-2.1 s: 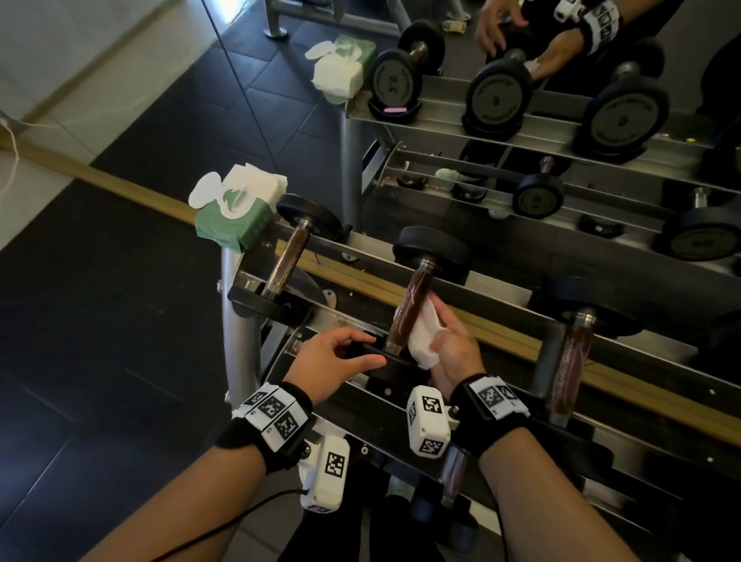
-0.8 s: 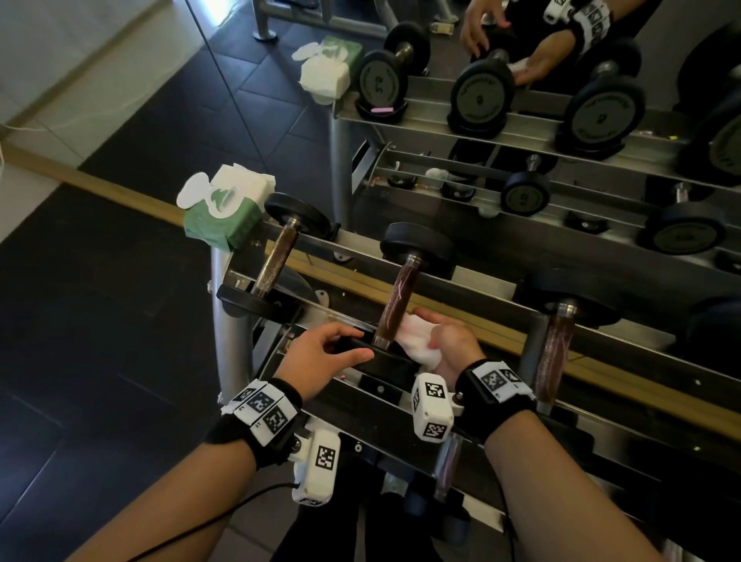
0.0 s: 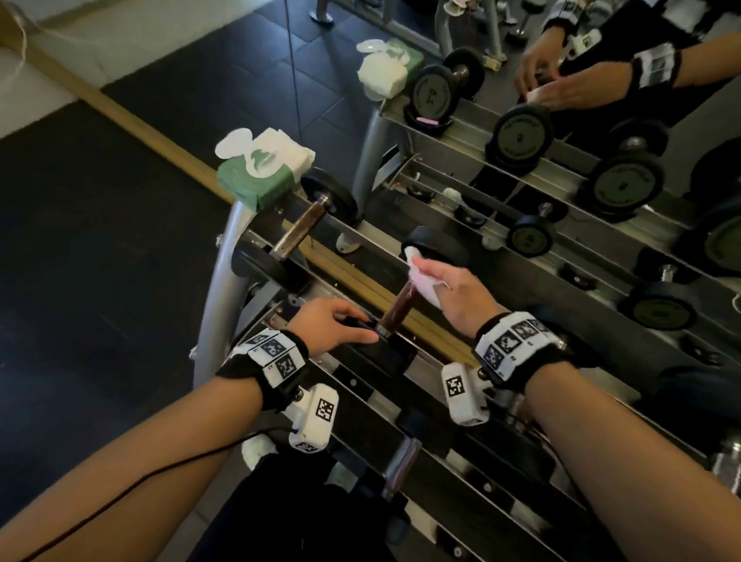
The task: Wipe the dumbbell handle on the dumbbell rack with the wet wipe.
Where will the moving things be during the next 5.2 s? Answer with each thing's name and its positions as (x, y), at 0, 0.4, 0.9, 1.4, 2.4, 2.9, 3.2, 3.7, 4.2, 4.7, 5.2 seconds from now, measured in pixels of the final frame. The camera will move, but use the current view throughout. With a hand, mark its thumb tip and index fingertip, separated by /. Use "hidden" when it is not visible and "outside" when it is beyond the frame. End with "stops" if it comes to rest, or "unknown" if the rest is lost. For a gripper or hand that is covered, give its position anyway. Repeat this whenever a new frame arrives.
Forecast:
white wet wipe: (424, 279) (405, 271) (386, 301) (403, 283) (411, 272) (403, 267) (391, 285) (398, 290) (399, 275) (381, 301) (389, 293)
left hand: (375, 336)/(369, 322) (372, 336)/(369, 321) (372, 337)/(369, 319) (372, 338)/(370, 320) (371, 338)/(371, 319) (370, 338)/(365, 312) (371, 338)/(351, 301) (371, 338)/(357, 307) stops
right hand: (427, 275)/(406, 266) (428, 313)/(397, 269) (422, 335)/(376, 307) (436, 319)/(399, 286) (434, 308)/(404, 276) (423, 310)/(401, 299) (413, 322)/(384, 305) (403, 305)/(389, 296) (407, 311)/(390, 298) (393, 335)/(376, 320) (414, 319)/(379, 298)

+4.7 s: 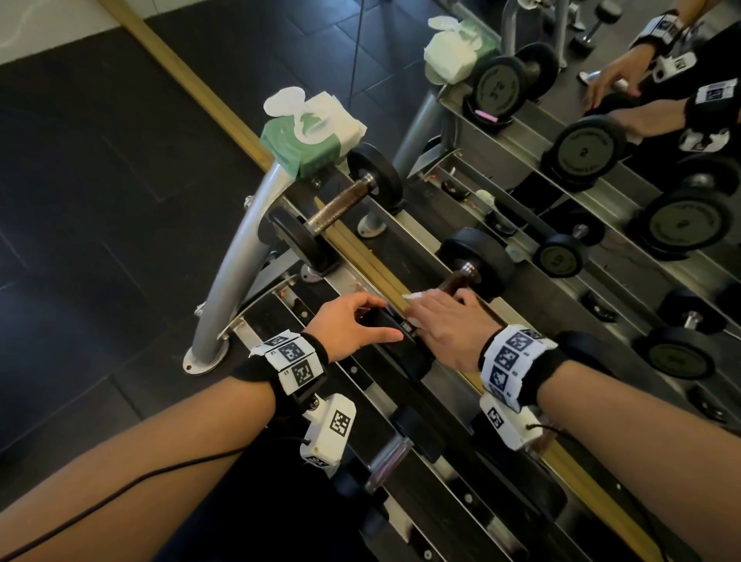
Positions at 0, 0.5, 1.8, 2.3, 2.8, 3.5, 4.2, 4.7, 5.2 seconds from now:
white wet wipe: (413, 298) (423, 292) (423, 308) (468, 335) (467, 310) (445, 327) (439, 340) (443, 341) (442, 347)
right hand: (420, 336)/(403, 317) (445, 323)/(412, 295) (433, 356)/(417, 316) (476, 325)/(470, 312) (476, 315)/(483, 297) (455, 318)/(461, 290) (444, 342)/(451, 306) (447, 350)/(448, 314) (449, 360)/(448, 318)

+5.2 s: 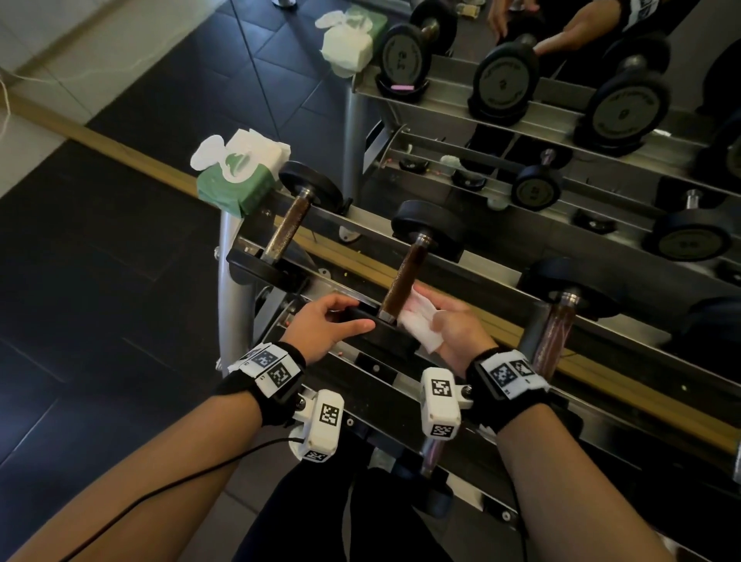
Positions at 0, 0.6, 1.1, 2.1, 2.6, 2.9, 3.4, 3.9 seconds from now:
white wet wipe: (419, 320) (414, 314) (403, 292) (505, 343) (636, 355) (585, 345) (581, 386) (567, 373)
left hand: (373, 329)/(363, 304) (369, 326)/(360, 305) (371, 325)/(361, 308) (400, 335)/(392, 288) (542, 401)/(506, 346) (539, 400)/(507, 357) (534, 401)/(508, 370) (536, 400)/(512, 368)
right hand: (429, 329)/(416, 292) (407, 298)/(395, 296) (398, 294)/(388, 300) (519, 351)/(490, 318) (652, 354)/(640, 326) (602, 335)/(585, 315) (571, 361)/(552, 359) (558, 382)/(540, 383)

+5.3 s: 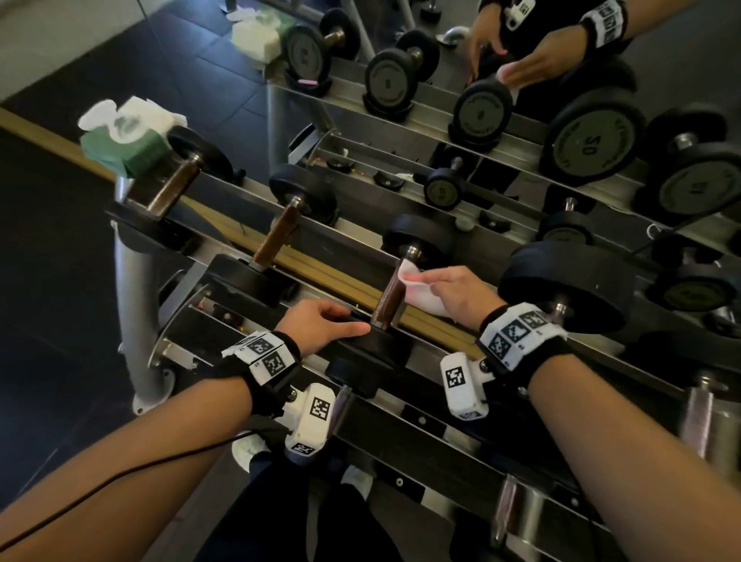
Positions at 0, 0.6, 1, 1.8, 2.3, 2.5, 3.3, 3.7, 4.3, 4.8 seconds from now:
white wet wipe: (419, 291) (400, 262) (388, 272) (375, 303) (378, 258) (368, 259) (379, 279) (376, 294) (390, 261) (392, 263)
left hand: (365, 329)/(354, 317) (365, 325)/(350, 311) (364, 325)/(349, 310) (364, 327)/(346, 306) (365, 326)/(345, 303) stops
right hand: (417, 287)/(402, 279) (410, 296)/(388, 265) (415, 298)/(393, 287) (408, 315)/(375, 308) (394, 267)/(377, 262) (404, 264)/(366, 254) (408, 307)/(367, 294) (407, 315)/(362, 302) (419, 296)/(378, 267) (420, 312)/(381, 275)

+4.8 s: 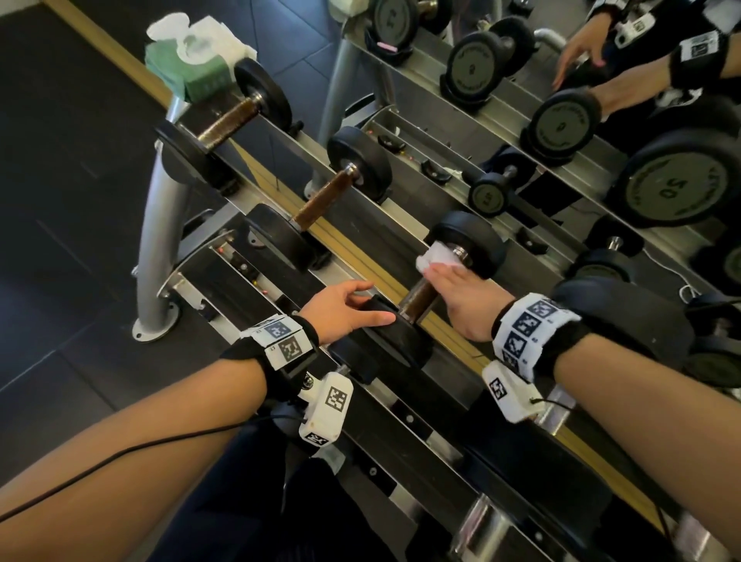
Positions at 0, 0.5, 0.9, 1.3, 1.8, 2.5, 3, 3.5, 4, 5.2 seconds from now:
white wet wipe: (437, 258) (433, 274) (472, 311) (447, 302) (434, 318) (435, 324) (433, 319) (433, 311) (437, 302) (443, 258)
left hand: (390, 317)/(376, 282) (390, 318)/(377, 286) (391, 320)/(380, 293) (390, 318)/(381, 292) (387, 316)/(381, 295) (392, 319)/(384, 297) (387, 317)/(381, 298) (387, 318)/(381, 299) (387, 318)/(381, 297) (387, 318)/(381, 292)
right hand: (453, 316)/(421, 267) (448, 310)/(425, 286) (468, 300)/(463, 296) (453, 284)/(448, 270) (438, 315)/(440, 288) (436, 306)/(430, 295) (440, 298)/(433, 287) (431, 317)/(436, 290) (435, 292)/(450, 274) (453, 262)/(435, 240)

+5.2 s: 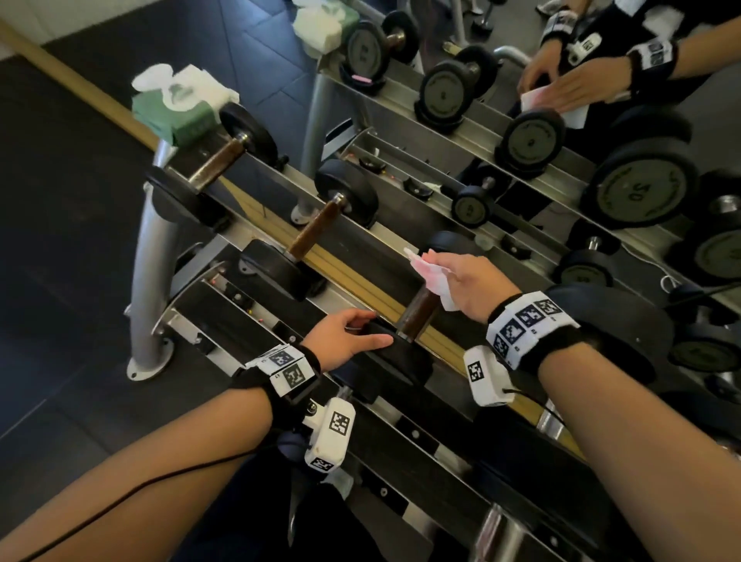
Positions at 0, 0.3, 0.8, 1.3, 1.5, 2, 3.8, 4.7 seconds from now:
white wet wipe: (434, 278) (419, 287) (410, 300) (404, 314) (426, 275) (418, 286) (428, 295) (435, 325)
left hand: (387, 341)/(378, 315) (389, 341)/(378, 313) (386, 341)/(366, 305) (387, 342)/(369, 308) (386, 342)/(370, 310) (385, 341)/(372, 311) (387, 341)/(377, 314) (385, 340)/(380, 315)
right hand: (444, 282)/(426, 262) (423, 291)/(402, 278) (432, 303)/(405, 298) (422, 323)/(397, 312) (417, 318)/(400, 310) (426, 310)/(412, 293) (425, 325)/(420, 308) (428, 315)/(418, 312)

